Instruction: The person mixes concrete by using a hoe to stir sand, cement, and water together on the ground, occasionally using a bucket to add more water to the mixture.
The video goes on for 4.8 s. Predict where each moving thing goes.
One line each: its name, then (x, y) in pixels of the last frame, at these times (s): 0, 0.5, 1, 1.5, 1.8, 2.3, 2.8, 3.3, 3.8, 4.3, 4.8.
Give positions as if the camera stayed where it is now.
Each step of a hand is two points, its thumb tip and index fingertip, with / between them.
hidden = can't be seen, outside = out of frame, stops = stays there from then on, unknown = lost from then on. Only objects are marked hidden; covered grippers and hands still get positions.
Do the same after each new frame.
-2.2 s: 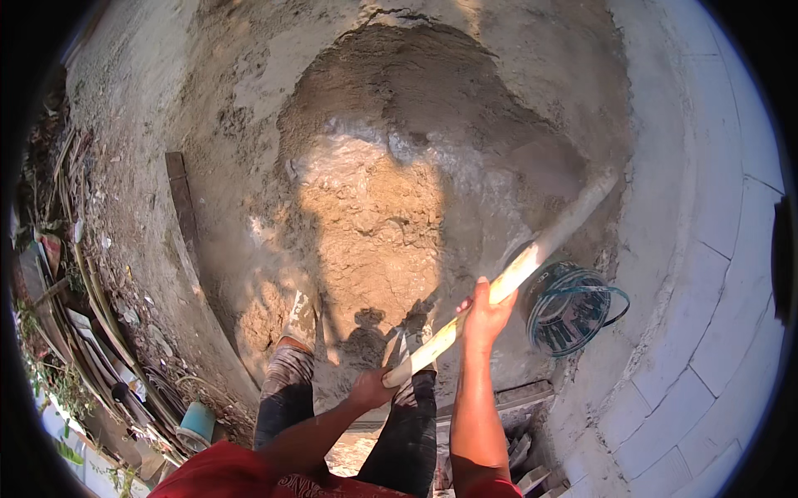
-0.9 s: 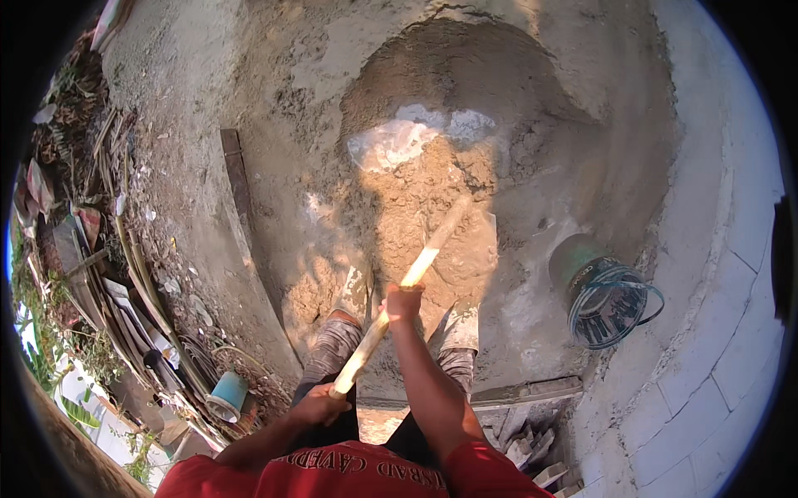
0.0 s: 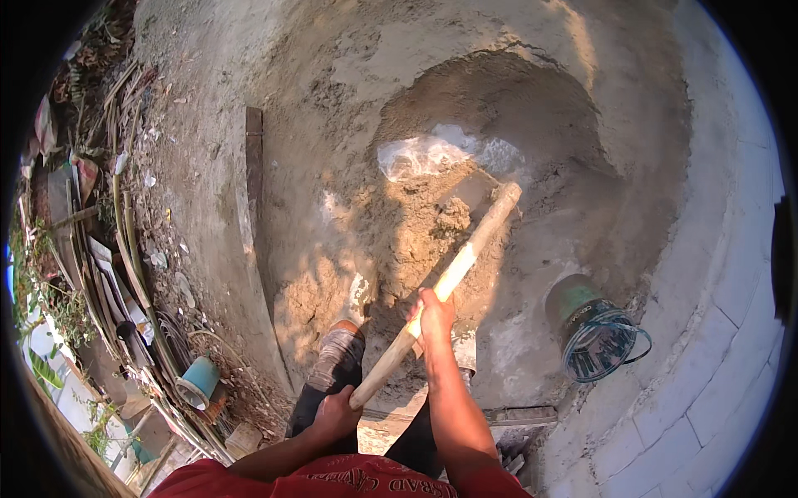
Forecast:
wooden-handled hoe: (451, 276) (428, 324) (433, 201) (384, 332) (332, 183) (387, 354) (442, 293) (456, 337) (404, 351) (464, 229) (393, 347)
left hand: (361, 405)/(353, 398) (339, 400)/(339, 392) (377, 323)/(372, 317) (307, 441)/(302, 428) (368, 322)/(362, 318) (391, 478)/(389, 466) (401, 415)/(399, 401) (363, 449)/(362, 431) (345, 467)/(336, 454) (388, 325)/(384, 319) (318, 442)/(311, 434)
right hand: (422, 291)/(427, 289) (421, 317)/(423, 320) (421, 205)/(421, 210) (364, 343)/(377, 342) (327, 190)/(341, 179) (374, 363)/(391, 353) (433, 292)/(437, 292) (433, 345)/(444, 340) (385, 357)/(392, 356) (457, 223)/(460, 224) (370, 350)/(369, 350)

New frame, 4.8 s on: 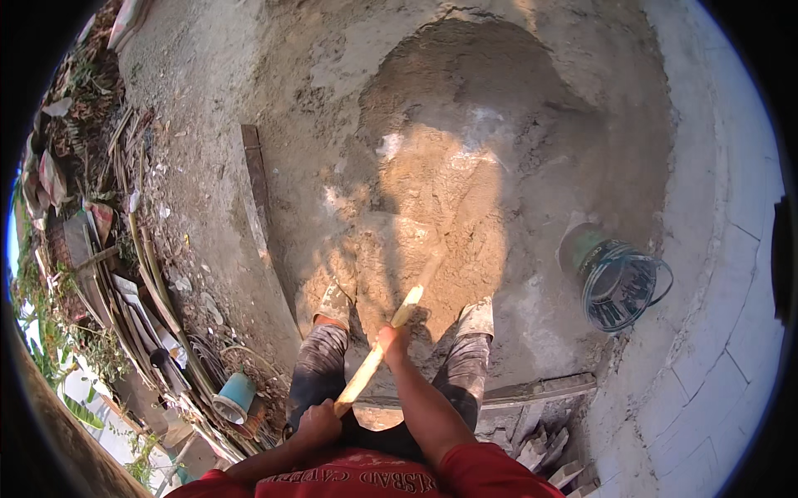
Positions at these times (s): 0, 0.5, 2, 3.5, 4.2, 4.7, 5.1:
wooden-handled hoe: (401, 315) (532, 267) (569, 182) (598, 268) (483, 378) (526, 380) (565, 391)
green bucket with teal handle: (608, 278) (608, 278) (648, 224) (649, 202) stops
left hand: (335, 418)/(329, 412) (429, 389)/(418, 373) (586, 192)/(575, 194) (647, 374)/(625, 369) (486, 436)/(480, 430) (534, 462)/(528, 460) (539, 439)/(540, 433)
right hand: (381, 324)/(381, 324) (598, 305)/(614, 308) (684, 272)/(692, 269) (580, 264)/(583, 268) (471, 350)/(474, 351) (513, 409)/(514, 407) (567, 368)/(569, 370)

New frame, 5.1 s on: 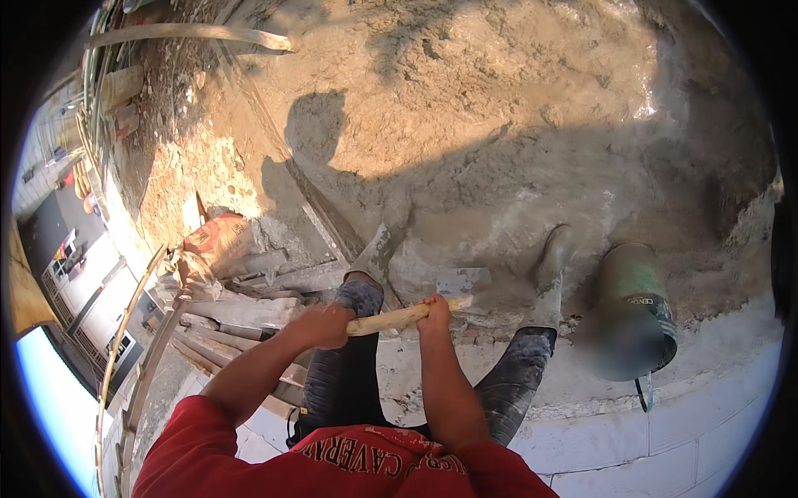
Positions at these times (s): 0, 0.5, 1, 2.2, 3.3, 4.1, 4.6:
wooden-handled hoe: (418, 312) (352, 187) (504, 210) (408, 194) (590, 40) (460, 61) (646, 28)
left hand: (341, 332)/(347, 323) (231, 244)/(238, 228) (359, 321)/(360, 286) (283, 322)/(283, 304) (555, 241)/(545, 230) (393, 241)/(388, 236) (626, 163)/(614, 152)
right hand: (433, 292)/(434, 297) (376, 157)/(377, 160) (486, 193)/(498, 203) (367, 198)/(383, 204) (562, 53)/(583, 60) (414, 110)/(442, 113) (625, 42)/(632, 47)

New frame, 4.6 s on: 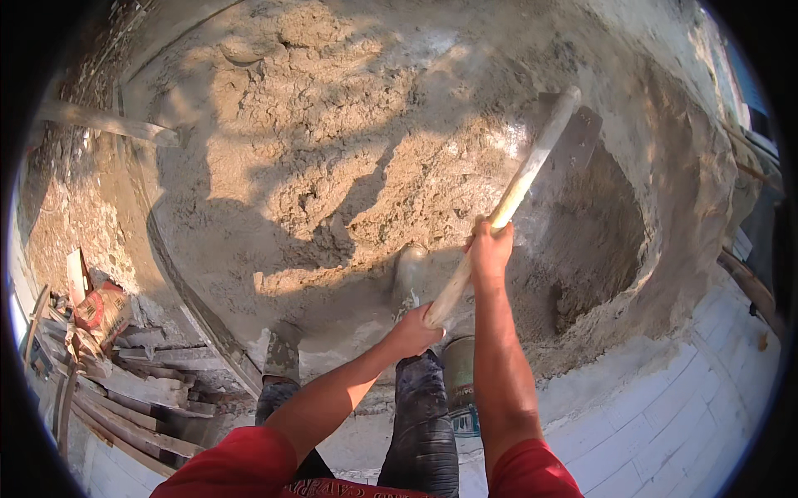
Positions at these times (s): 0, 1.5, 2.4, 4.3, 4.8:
wooden-handled hoe: (511, 202) (520, 202) (323, 349) (588, 380) (513, 458)
left hand: (446, 332)/(441, 314) (490, 303)/(485, 296) (236, 460)/(233, 443) (343, 497)/(345, 496) outside
right hand: (481, 219)/(487, 220) (505, 198)/(517, 201) (263, 386)/(276, 384) (575, 378)/(579, 386) (515, 458)/(523, 461)

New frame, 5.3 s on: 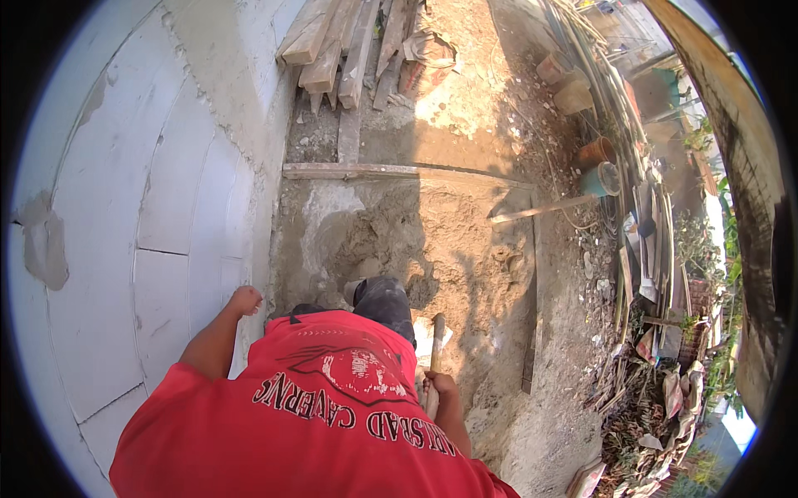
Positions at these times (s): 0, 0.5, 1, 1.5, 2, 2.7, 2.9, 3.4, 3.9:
wooden-handled hoe: (433, 371) (473, 329) (385, 225) (407, 210) (495, 220) (394, 214) (424, 215) (511, 226) (379, 239)
left hand: (267, 297)/(265, 302) (298, 303)/(297, 310) (373, 216)/(375, 227) (409, 203)/(409, 204) (522, 229)/(520, 234) (395, 206)/(393, 209) (427, 211)/(425, 213) (527, 223)/(518, 229) (385, 230)/(380, 237)
right hand: (431, 373)/(430, 378) (463, 338)/(463, 341) (398, 245)/(399, 247) (427, 224)/(426, 225) (532, 270)/(533, 266) (411, 228)/(409, 228) (442, 231)/(442, 232) (544, 255)/(541, 252) (405, 259)/(402, 260)

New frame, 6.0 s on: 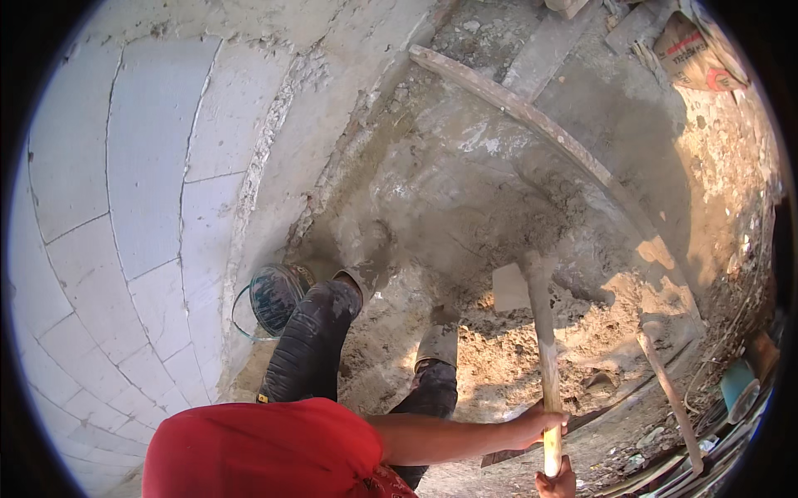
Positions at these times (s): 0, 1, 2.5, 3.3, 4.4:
wooden-handled hoe: (549, 373) (566, 267) (556, 385) (464, 397) (304, 416)
left hand: (568, 416)/(564, 408) (571, 248)/(569, 252) (564, 367)/(558, 370) (265, 131)/(254, 128) (413, 308)/(408, 292)
right hand: (538, 475)/(549, 458) (616, 316)/(615, 308) (579, 442)/(580, 443) (366, 444)/(377, 448) (298, 410)/(292, 411)

